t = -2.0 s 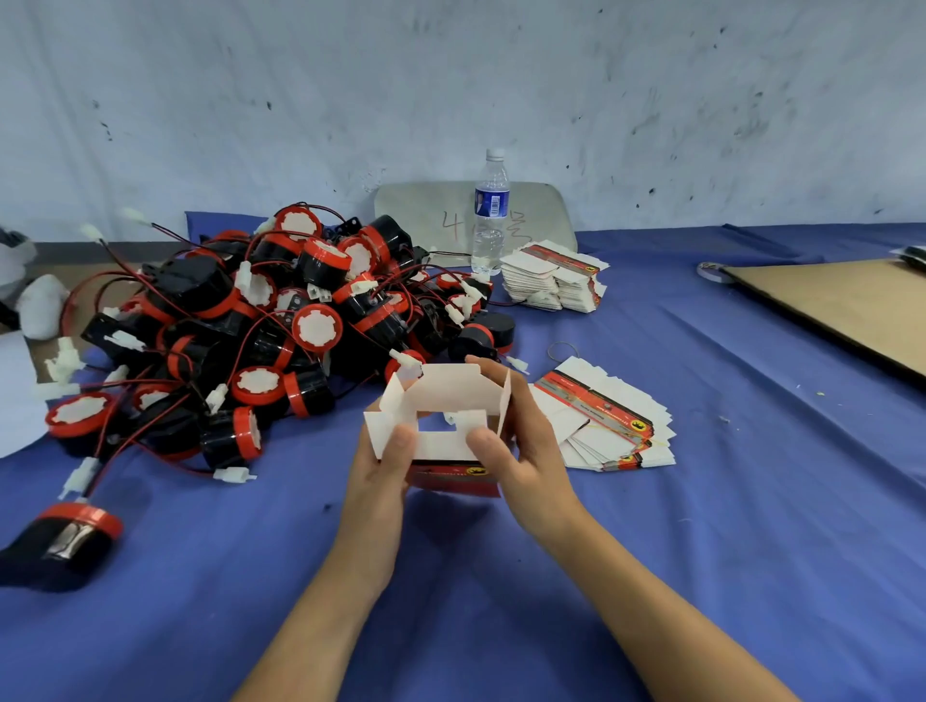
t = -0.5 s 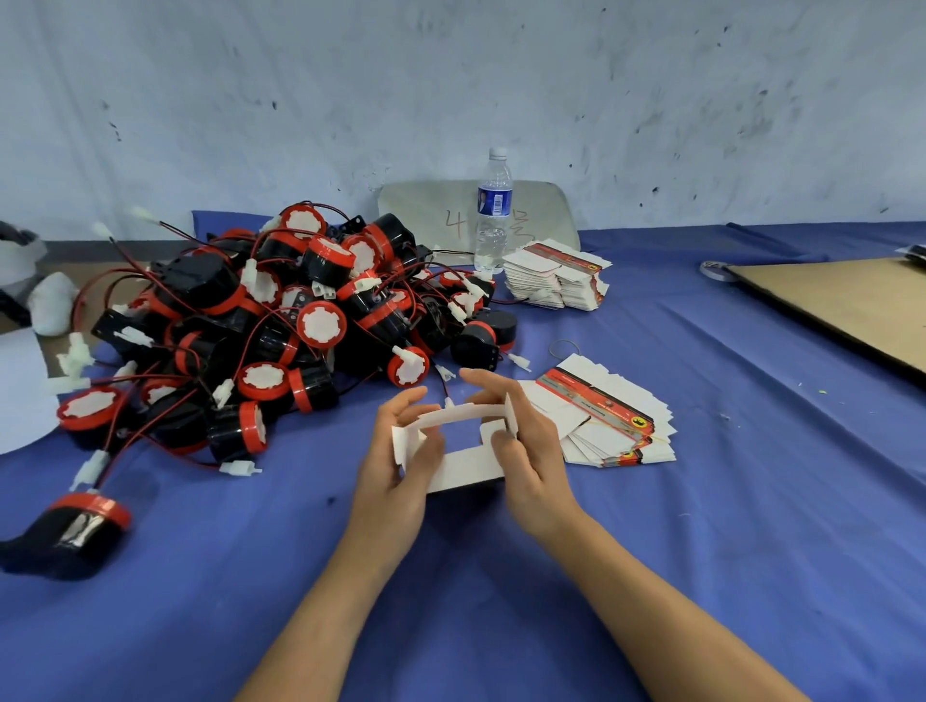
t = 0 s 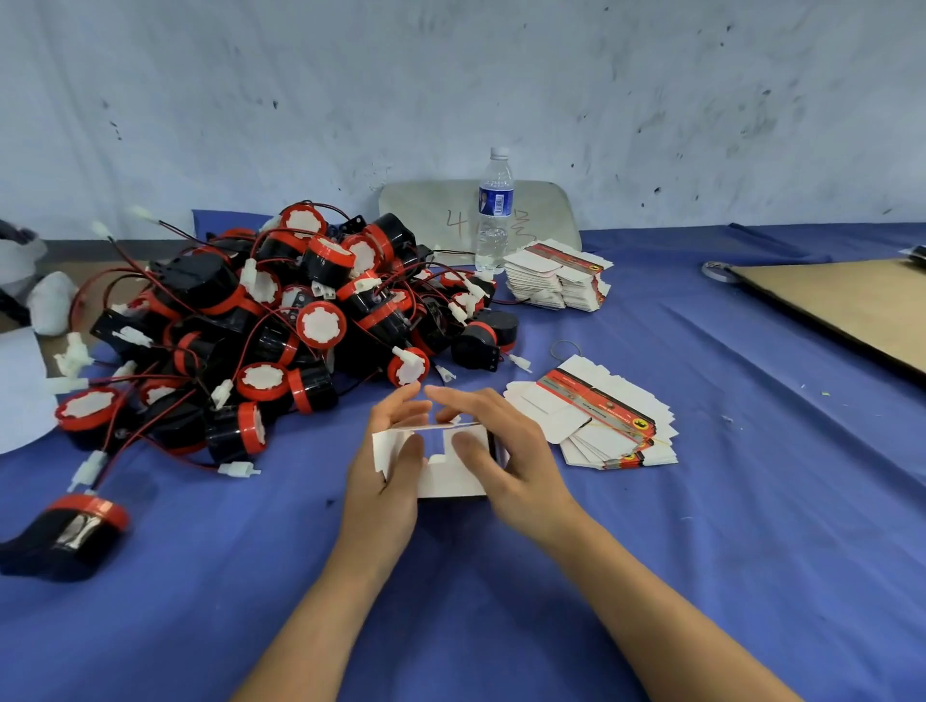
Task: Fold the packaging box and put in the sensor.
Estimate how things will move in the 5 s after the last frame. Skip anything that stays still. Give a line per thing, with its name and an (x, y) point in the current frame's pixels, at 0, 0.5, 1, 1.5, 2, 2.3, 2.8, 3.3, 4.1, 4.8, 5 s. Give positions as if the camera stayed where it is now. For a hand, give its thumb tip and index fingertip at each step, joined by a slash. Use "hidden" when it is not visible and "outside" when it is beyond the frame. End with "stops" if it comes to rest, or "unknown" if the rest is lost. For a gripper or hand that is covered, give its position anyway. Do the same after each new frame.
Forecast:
red and white packaging box: (441, 457) (466, 430) (467, 435) (459, 453) (462, 445) (454, 439) (472, 411) (441, 441) (465, 440) (449, 442) (448, 438)
black and red wired sensor: (236, 433) (236, 433) (236, 433) (236, 433) (236, 433) (236, 433) (236, 433) (262, 403) (429, 427) (466, 406) (464, 420)
left hand: (422, 429)/(423, 383) (472, 448)/(446, 377) (471, 458)/(440, 402) (464, 455)/(422, 372) (504, 491)/(424, 370) (498, 485)/(416, 364) (367, 436)/(340, 357) (302, 397)/(263, 399) (444, 447)/(429, 388) (485, 479)/(389, 359) (478, 475)/(402, 364)
right hand: (461, 423)/(431, 385) (493, 405)/(462, 373) (485, 406)/(453, 393) (454, 436)/(449, 367) (455, 426)/(450, 368) (482, 427)/(457, 369) (464, 457)/(460, 345) (437, 442)/(427, 377) (485, 404)/(492, 354) (466, 410)/(486, 371) (445, 437)/(461, 406)

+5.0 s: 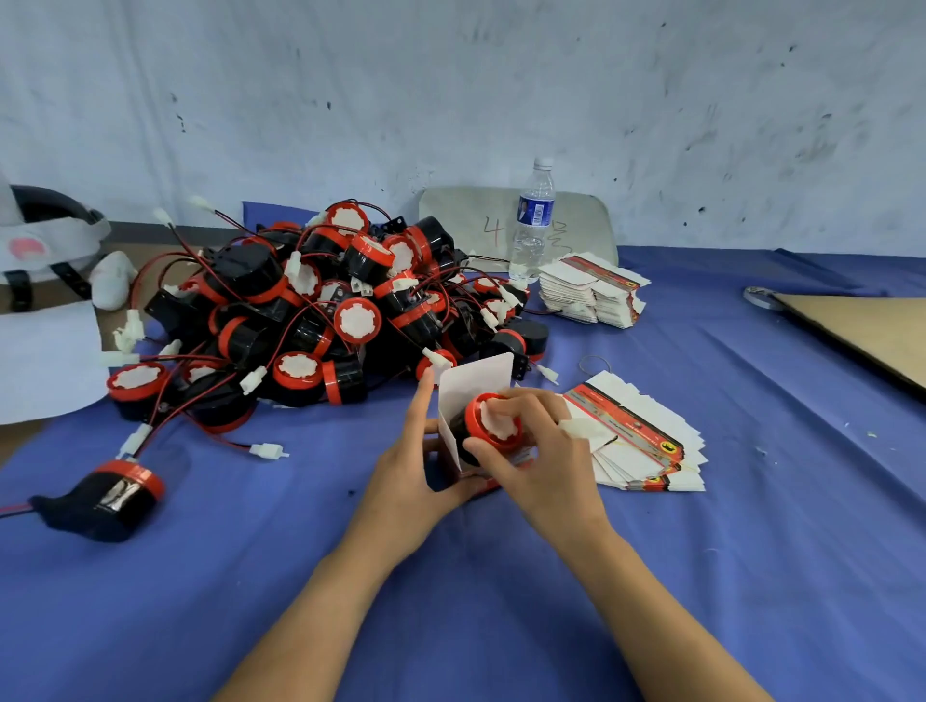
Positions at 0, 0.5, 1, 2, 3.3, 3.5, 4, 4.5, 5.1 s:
red and white packaging box: (472, 441) (474, 444) (477, 439) (457, 429) (481, 439) (483, 439) (479, 440) (487, 438) (490, 439)
black and red wired sensor: (489, 426) (474, 426) (474, 442) (446, 436) (476, 442) (479, 442) (477, 443) (482, 445) (484, 445)
left hand: (499, 482)/(433, 364) (495, 483)/(439, 369) (490, 480)/(476, 392) (465, 447)/(454, 449) (481, 460)/(488, 434) (481, 464)/(490, 435) (484, 466)/(459, 394) (489, 466)/(468, 389) (489, 467)/(477, 392)
right hand: (469, 441)/(487, 412) (478, 435)/(484, 419) (480, 451)/(477, 448) (555, 429)/(515, 374) (516, 408)/(528, 424) (517, 412)/(532, 430) (524, 424)/(499, 403) (520, 428)/(517, 389) (508, 428)/(508, 395)

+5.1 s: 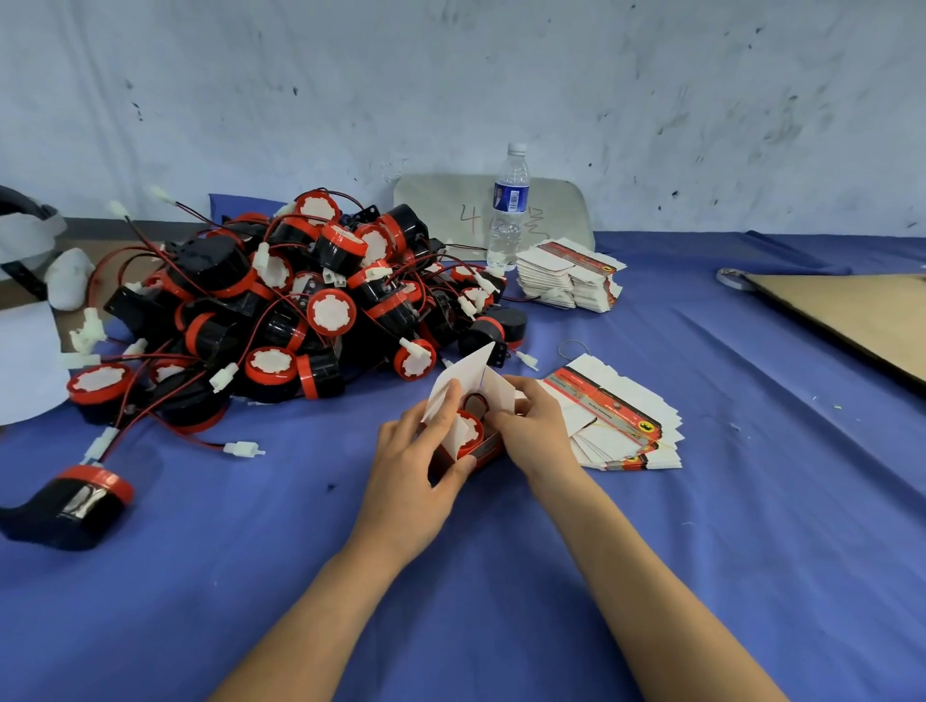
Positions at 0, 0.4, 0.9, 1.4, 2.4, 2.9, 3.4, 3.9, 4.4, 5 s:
red and white packaging box: (470, 427) (460, 429) (459, 431) (453, 432) (454, 425) (444, 429) (442, 428) (441, 431) (441, 430) (455, 434)
left hand: (470, 454)/(455, 380) (466, 449)/(440, 377) (463, 448)/(435, 375) (468, 447)/(436, 374) (439, 438)/(452, 415) (429, 455)/(451, 423) (450, 448)/(443, 439) (410, 425)/(413, 405) (407, 421)/(409, 411) (431, 429)/(435, 429)
right hand: (489, 415)/(487, 382) (493, 409)/(474, 375) (497, 382)/(483, 360) (499, 403)/(498, 427) (476, 417)/(478, 386) (457, 425)/(430, 381) (447, 399)/(439, 380) (439, 433)/(440, 417) (440, 432)/(440, 420) (439, 423)/(434, 403)

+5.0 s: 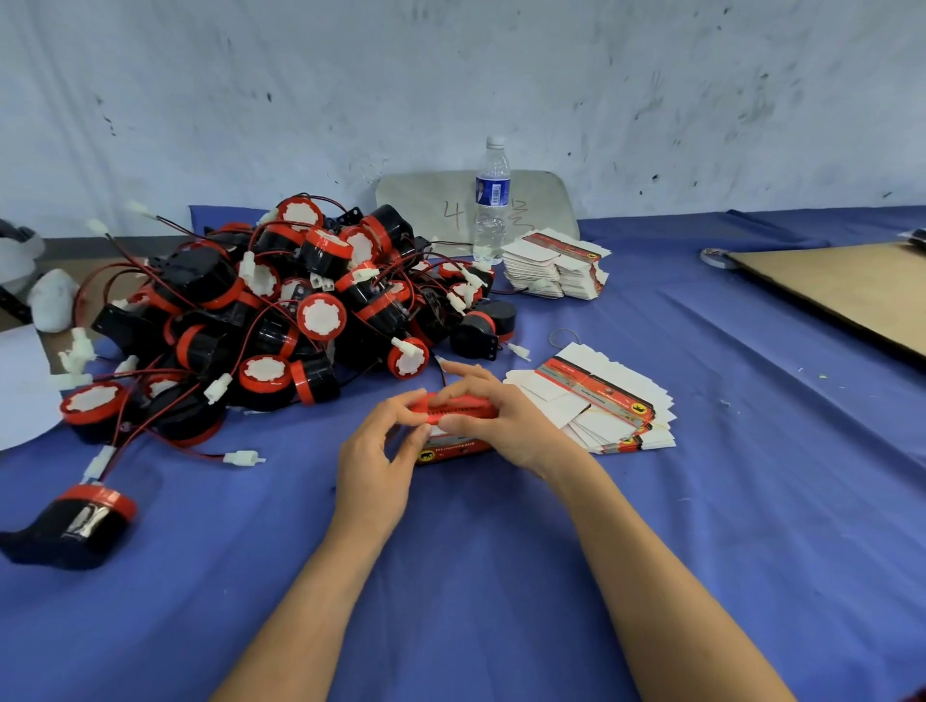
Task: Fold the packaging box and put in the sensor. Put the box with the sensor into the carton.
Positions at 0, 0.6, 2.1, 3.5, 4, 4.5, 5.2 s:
red and white packaging box: (586, 389) (586, 389) (586, 389) (520, 327) (418, 411) (415, 400) (308, 392)
stack of flat box blanks: (602, 411) (602, 411) (602, 411) (602, 411) (541, 399) (541, 395) (556, 377)
left hand: (428, 425)/(432, 425) (425, 416)/(407, 379) (440, 460)/(429, 415) (386, 420)/(389, 382) (375, 428)/(389, 399) (374, 423)/(365, 379) (323, 433)/(325, 406)
right hand: (436, 419)/(429, 399) (440, 424)/(431, 419) (449, 455)/(447, 404) (538, 375)/(500, 330) (402, 481)/(369, 449) (422, 452)/(462, 346) (512, 419)/(493, 401)

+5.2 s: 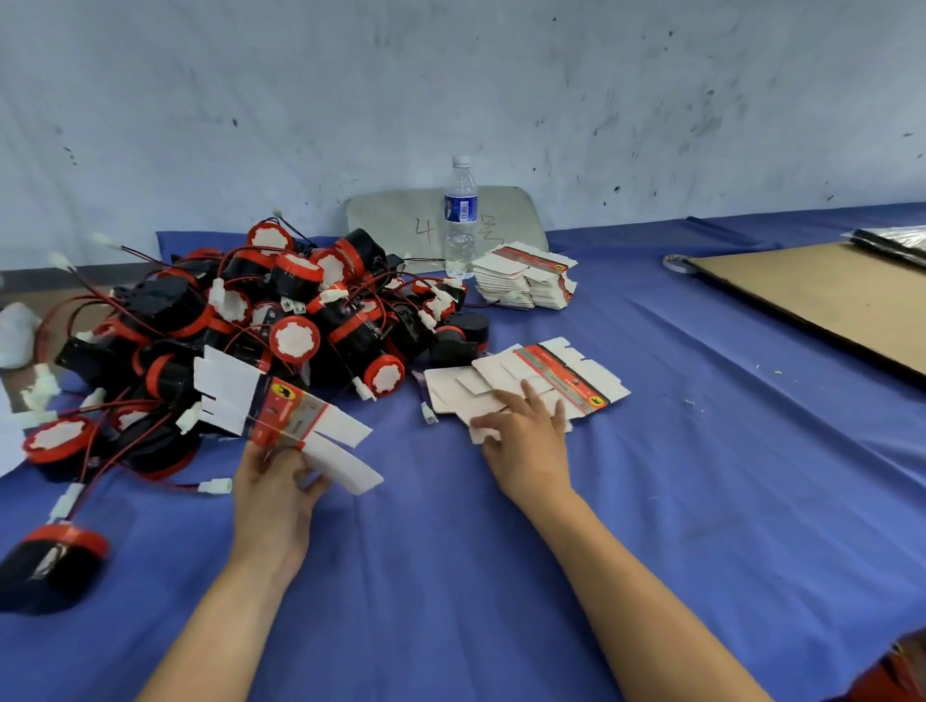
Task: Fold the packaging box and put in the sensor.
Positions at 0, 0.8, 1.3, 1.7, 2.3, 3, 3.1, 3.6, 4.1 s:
red and white packaging box: (284, 415) (410, 425) (402, 424) (400, 435) (399, 436) (425, 459) (439, 463) (419, 441) (409, 446)
left hand: (300, 456)/(301, 429) (379, 435)/(370, 387) (433, 493)/(349, 390) (411, 451)/(420, 430) (391, 448)/(367, 389) (457, 509)/(408, 395) (468, 510)/(426, 399) (447, 474)/(425, 407) (403, 440)/(406, 459)
right hand: (488, 430)/(469, 413) (473, 389)/(466, 374) (441, 402)/(435, 374) (404, 430)/(425, 366) (428, 405)/(438, 366) (449, 391)/(413, 386) (442, 399)/(409, 399) (443, 401)/(418, 365) (437, 405)/(409, 379)

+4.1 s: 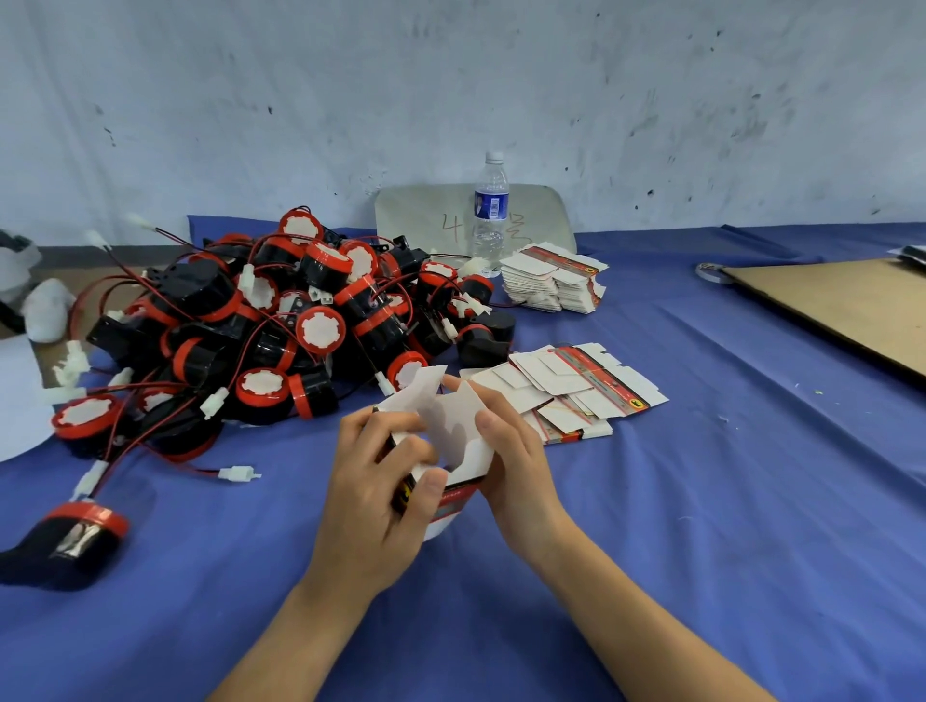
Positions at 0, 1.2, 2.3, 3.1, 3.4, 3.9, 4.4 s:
red and white packaging box: (437, 449) (440, 453) (424, 465) (434, 447) (434, 441) (480, 397) (445, 459)
left hand: (432, 442)/(430, 460) (445, 466)/(441, 400) (426, 471)/(413, 436) (469, 490)/(396, 367) (460, 496)/(401, 372) (271, 454)/(231, 410) (281, 457)/(275, 457)
right hand: (467, 407)/(438, 378) (447, 429)/(448, 399) (425, 439)/(418, 395) (455, 419)/(444, 369) (454, 425)/(454, 371) (456, 442)/(445, 375) (441, 440)/(429, 413)

